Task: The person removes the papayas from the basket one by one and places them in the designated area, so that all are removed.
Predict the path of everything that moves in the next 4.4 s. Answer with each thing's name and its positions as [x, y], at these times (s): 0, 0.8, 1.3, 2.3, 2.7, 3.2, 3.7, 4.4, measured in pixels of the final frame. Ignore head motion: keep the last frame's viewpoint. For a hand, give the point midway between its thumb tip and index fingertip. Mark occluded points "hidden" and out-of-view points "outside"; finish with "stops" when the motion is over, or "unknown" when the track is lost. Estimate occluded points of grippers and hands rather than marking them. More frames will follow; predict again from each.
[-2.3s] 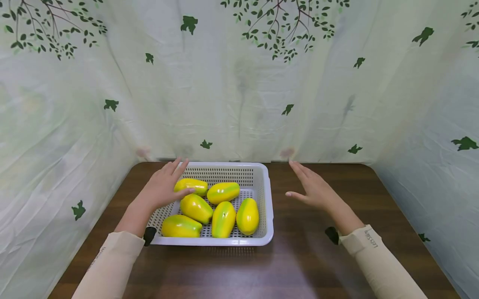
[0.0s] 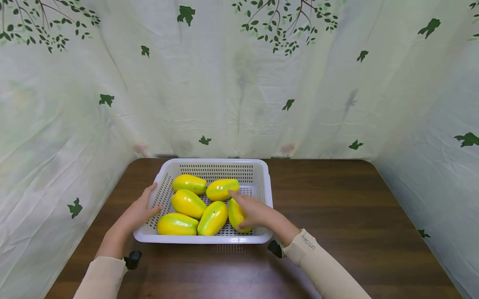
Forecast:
yellow-green papaya: [239, 215] [236, 211] [232, 204] [238, 189] [255, 182] [278, 179] [285, 190] [287, 193]
right hand: [226, 209] [227, 212] [225, 206] [234, 193] [251, 187] [274, 184] [280, 191] [282, 192]

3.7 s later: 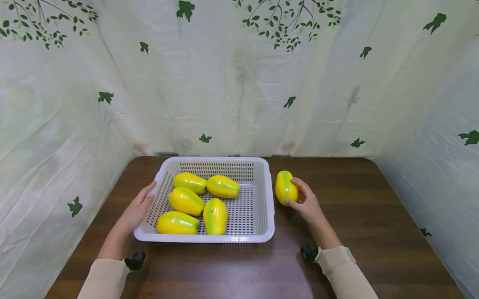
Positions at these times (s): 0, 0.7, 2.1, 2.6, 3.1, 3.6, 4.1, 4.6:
right hand: [281, 190] [283, 191] [283, 168] [255, 155] [230, 156] [220, 165] [220, 176] [220, 179]

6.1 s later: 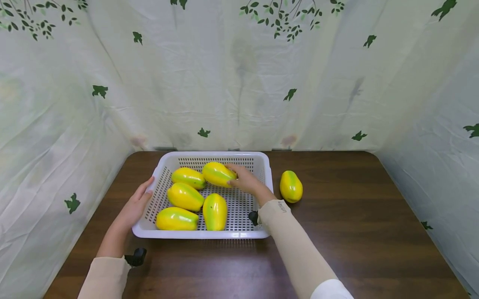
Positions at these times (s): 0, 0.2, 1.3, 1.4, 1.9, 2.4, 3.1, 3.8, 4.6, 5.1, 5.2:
yellow-green papaya: [219, 174] [218, 169] [227, 143] [233, 140] [271, 142] [300, 162] [311, 185] stops
right hand: [219, 173] [218, 168] [232, 148] [237, 146] [274, 149] [301, 167] [311, 189] [311, 188] [296, 162] [259, 149] [250, 149]

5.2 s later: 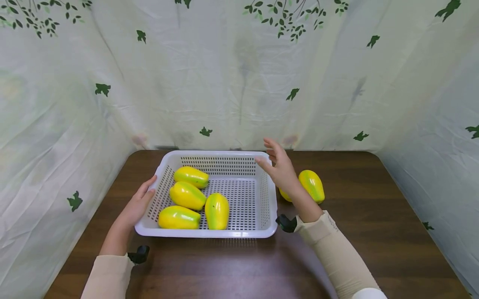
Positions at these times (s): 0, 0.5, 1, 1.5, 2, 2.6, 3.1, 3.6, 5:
yellow-green papaya: [217, 212] [217, 212] [217, 212] [217, 212] [218, 211] [215, 205] [214, 192] [228, 173] [325, 168]
right hand: [253, 148] [217, 161] [204, 189] [205, 200] [209, 200] [208, 194] [213, 181] [231, 164] [329, 171]

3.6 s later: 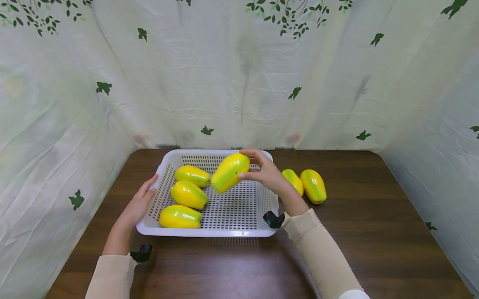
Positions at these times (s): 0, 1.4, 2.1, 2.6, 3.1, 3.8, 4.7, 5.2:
yellow-green papaya: [230, 173] [327, 168] [339, 183] [335, 184] [341, 182] stops
right hand: [233, 163] [331, 171] [340, 188] [337, 190] [341, 189] [330, 169] [259, 144] [217, 154]

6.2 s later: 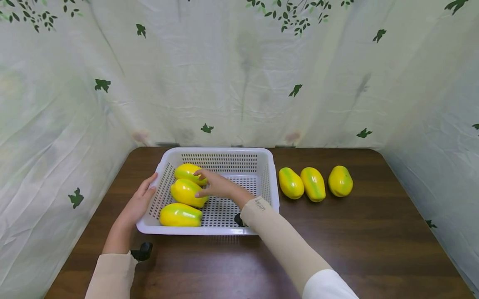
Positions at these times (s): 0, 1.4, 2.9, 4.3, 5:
yellow-green papaya: [189, 193] [190, 192] [217, 153] [293, 193] [298, 214]
right hand: [187, 185] [187, 190] [220, 155] [295, 196] [296, 214]

